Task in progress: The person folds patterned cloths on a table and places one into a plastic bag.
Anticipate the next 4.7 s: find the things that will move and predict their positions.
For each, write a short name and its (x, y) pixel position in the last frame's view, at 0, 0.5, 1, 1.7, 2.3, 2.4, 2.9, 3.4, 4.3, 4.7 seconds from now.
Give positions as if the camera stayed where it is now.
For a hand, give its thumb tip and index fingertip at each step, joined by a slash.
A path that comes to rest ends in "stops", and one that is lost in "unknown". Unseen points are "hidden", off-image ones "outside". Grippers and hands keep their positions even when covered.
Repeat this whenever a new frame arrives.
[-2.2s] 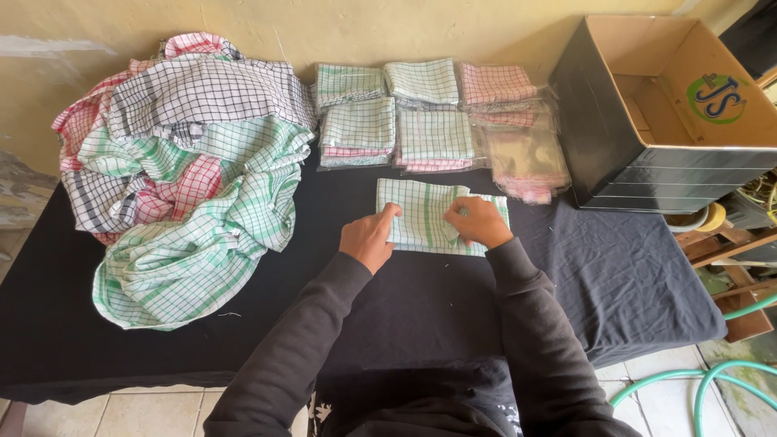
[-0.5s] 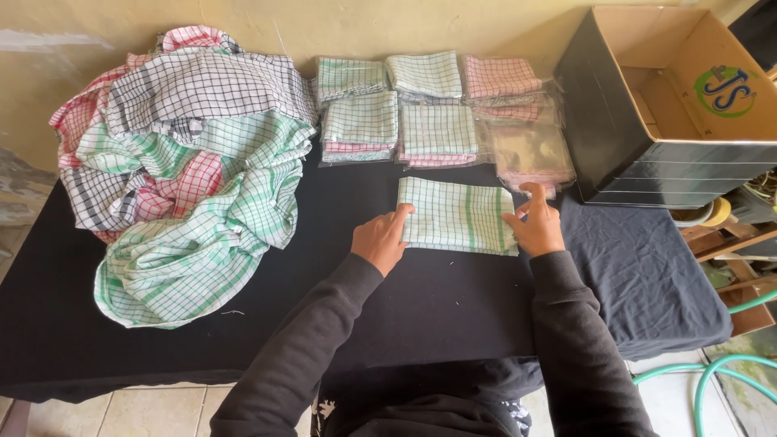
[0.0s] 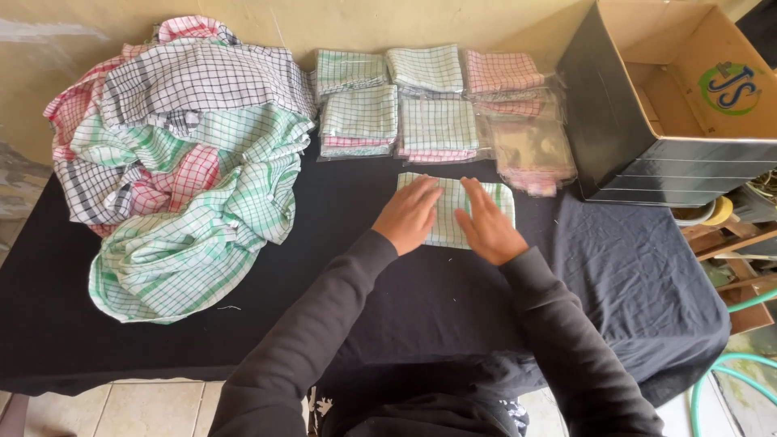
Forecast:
left hand: (433, 208)/(443, 191) (436, 230)/(428, 196) (447, 212)/(452, 185) (425, 194)/(413, 177) (400, 179)/(398, 165) (396, 179)/(391, 162) (397, 183)/(392, 164) (398, 184)/(392, 175) (394, 185)/(389, 167) (394, 185)/(388, 167)
right hand: (459, 213)/(460, 183) (477, 232)/(487, 203) (452, 212)/(459, 184) (483, 214)/(493, 188) (471, 208)/(472, 180) (439, 218)/(444, 186) (417, 245)/(409, 217) (479, 207)/(485, 191) (450, 223)/(454, 195) (468, 207)/(480, 183)

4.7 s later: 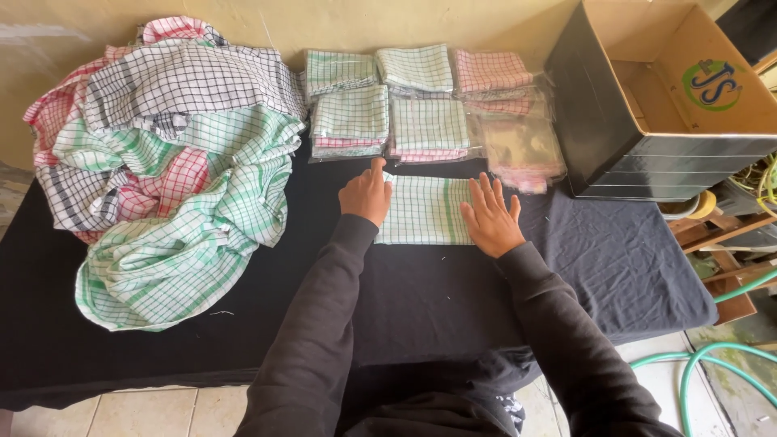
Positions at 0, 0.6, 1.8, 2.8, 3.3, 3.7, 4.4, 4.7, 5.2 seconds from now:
folded green and white checked cloth: (432, 210) (456, 206) (473, 206) (468, 205) (472, 200) (470, 212) stops
left hand: (387, 184)/(381, 166) (418, 182)/(405, 159) (453, 241)/(457, 217) (474, 268)/(484, 234) (480, 271)/(481, 235) (462, 218)/(461, 195) (439, 200)/(432, 191) (435, 196)/(430, 188) (442, 187)/(417, 153)
right hand: (461, 205)/(472, 181) (433, 172)/(417, 184) (479, 191)/(494, 187) (475, 200)/(469, 175) (452, 205)/(436, 186) (507, 177)/(511, 155) (530, 174)/(535, 151) (549, 177)/(565, 136) (552, 156)/(555, 158)

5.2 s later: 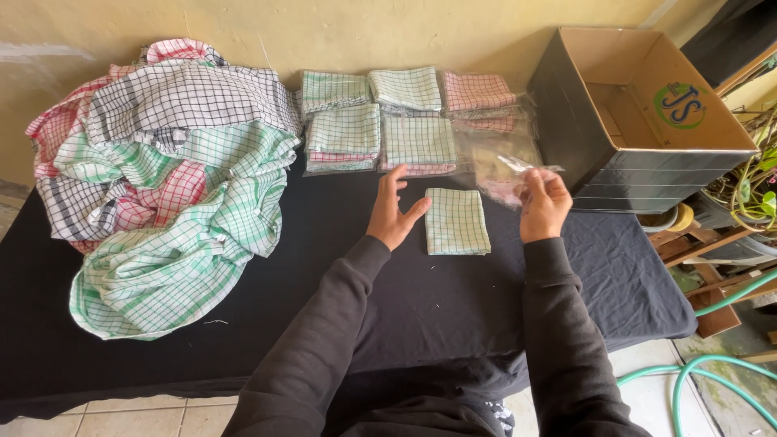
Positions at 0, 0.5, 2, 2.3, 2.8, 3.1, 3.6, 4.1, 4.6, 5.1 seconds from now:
clear plastic bag: (500, 172) (437, 205) (427, 211) (428, 211) (423, 208) (425, 211) (407, 214) stops
left hand: (429, 199)/(405, 167) (400, 183)/(401, 185) (401, 181)/(403, 188) (399, 184)/(399, 190) (392, 179)/(394, 183) (398, 181)/(397, 184) (393, 184)/(397, 191) (391, 188)/(390, 189) stops
right hand: (532, 171)/(535, 172) (487, 183)/(501, 181) (464, 196)/(476, 181) (478, 191)/(485, 181) (458, 204)/(448, 201) (452, 215)/(446, 191) (418, 241)/(413, 218) (423, 232)/(407, 229) (412, 242)/(400, 223) (419, 237)/(411, 204)

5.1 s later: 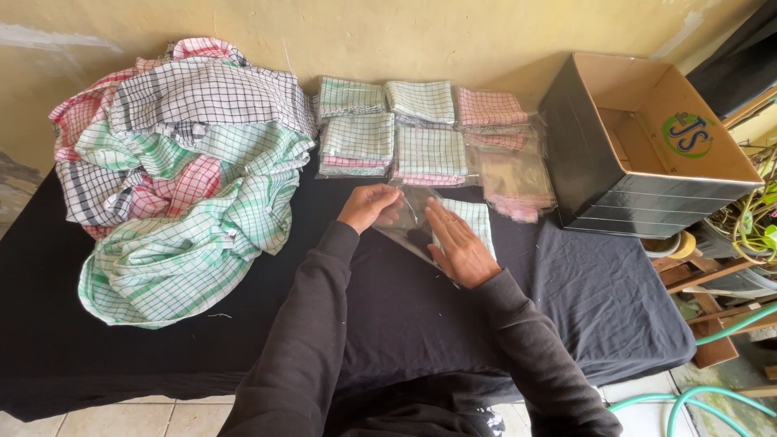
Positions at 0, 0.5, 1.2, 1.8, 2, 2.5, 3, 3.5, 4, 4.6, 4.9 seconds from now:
folded green and white checked cloth: (467, 226) (467, 226) (467, 226) (461, 232) (461, 233) (461, 231) (463, 231) (450, 236) (438, 230) stops
clear plastic bag: (414, 222) (419, 219) (432, 208) (391, 198) (392, 198) (391, 199) (388, 197) (385, 195) (382, 193) (374, 167) (371, 151)
left hand: (400, 194)/(403, 197) (392, 184)/(388, 184) (434, 213)/(419, 174) (384, 172)/(354, 149) (388, 173)/(353, 149) (392, 175)/(359, 147) (383, 173)/(355, 145) (379, 172)/(347, 146) (375, 172)/(368, 150) (377, 174)/(374, 148) (390, 180)/(391, 154)
right hand: (429, 244)/(423, 211) (437, 239)/(421, 211) (432, 239)/(427, 196) (476, 219)/(493, 205) (461, 226)/(492, 217) (453, 225)/(486, 211) (463, 216)/(472, 211) (443, 217)/(452, 193) (445, 202)/(454, 187) stops

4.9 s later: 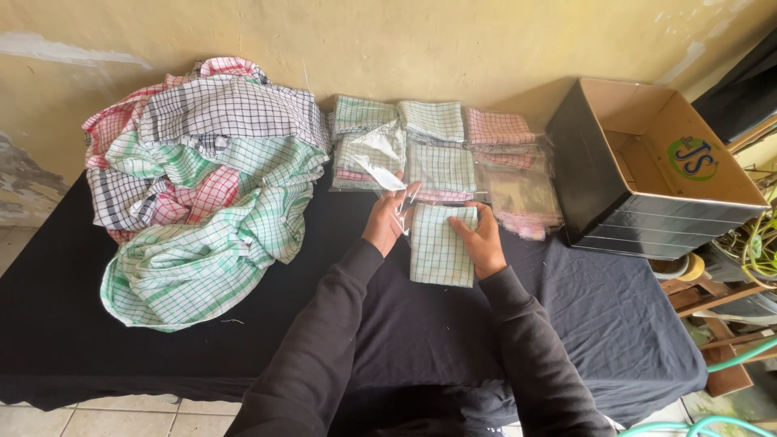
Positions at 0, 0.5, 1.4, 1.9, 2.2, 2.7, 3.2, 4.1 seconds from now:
folded green and white checked cloth: (443, 245) (437, 247) (436, 250) (437, 249) (439, 250) (438, 247) (429, 233) (430, 214)
clear plastic bag: (384, 168) (398, 167) (439, 171) (431, 175) (428, 182) (419, 181) (398, 169) (408, 188)
left hand: (402, 195)/(403, 170) (416, 197)/(420, 174) (434, 216)/(444, 186) (435, 229)/(447, 191) (431, 226)/(444, 194) (439, 227)/(442, 202) (419, 200)/(424, 198) (418, 200)/(425, 190)
right hand: (450, 219)/(464, 204) (468, 217)/(473, 205) (454, 220)/(473, 208) (452, 219)/(472, 209) (458, 218)/(472, 206) (462, 217)/(469, 203) (450, 229)/(471, 204) (455, 219)/(468, 206)

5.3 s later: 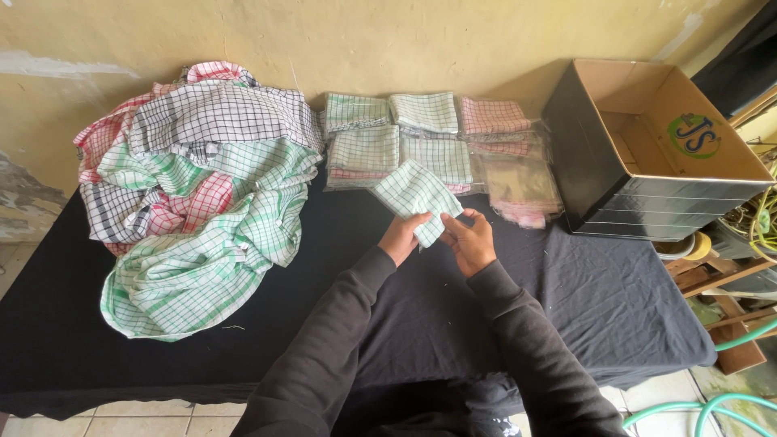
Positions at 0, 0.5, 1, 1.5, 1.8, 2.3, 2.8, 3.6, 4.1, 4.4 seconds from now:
folded green and white checked cloth: (418, 203) (404, 198) (413, 202) (453, 182) (431, 195) (430, 190) (437, 194) (432, 201) (431, 203) (439, 202)
clear plastic bag: (402, 187) (393, 190) (399, 189) (444, 172) (419, 182) (411, 172) (425, 181) (425, 190) (427, 197) (432, 192)
left hand: (437, 213)/(422, 191) (409, 194)/(414, 185) (399, 182)/(434, 187) (431, 203)/(426, 196) (412, 183)/(416, 182) (409, 199)/(407, 192) (414, 190)/(415, 177) (413, 197)/(409, 186) (420, 199)/(417, 191) (413, 206)/(412, 199)
right hand: (441, 213)/(462, 210) (429, 229)/(420, 214) (426, 229)/(415, 206) (473, 202)/(473, 181) (468, 205)/(443, 187) (485, 192)/(454, 186) (483, 192)/(453, 192) (457, 209)/(445, 201) (451, 222)/(449, 221) (459, 221)/(455, 219)

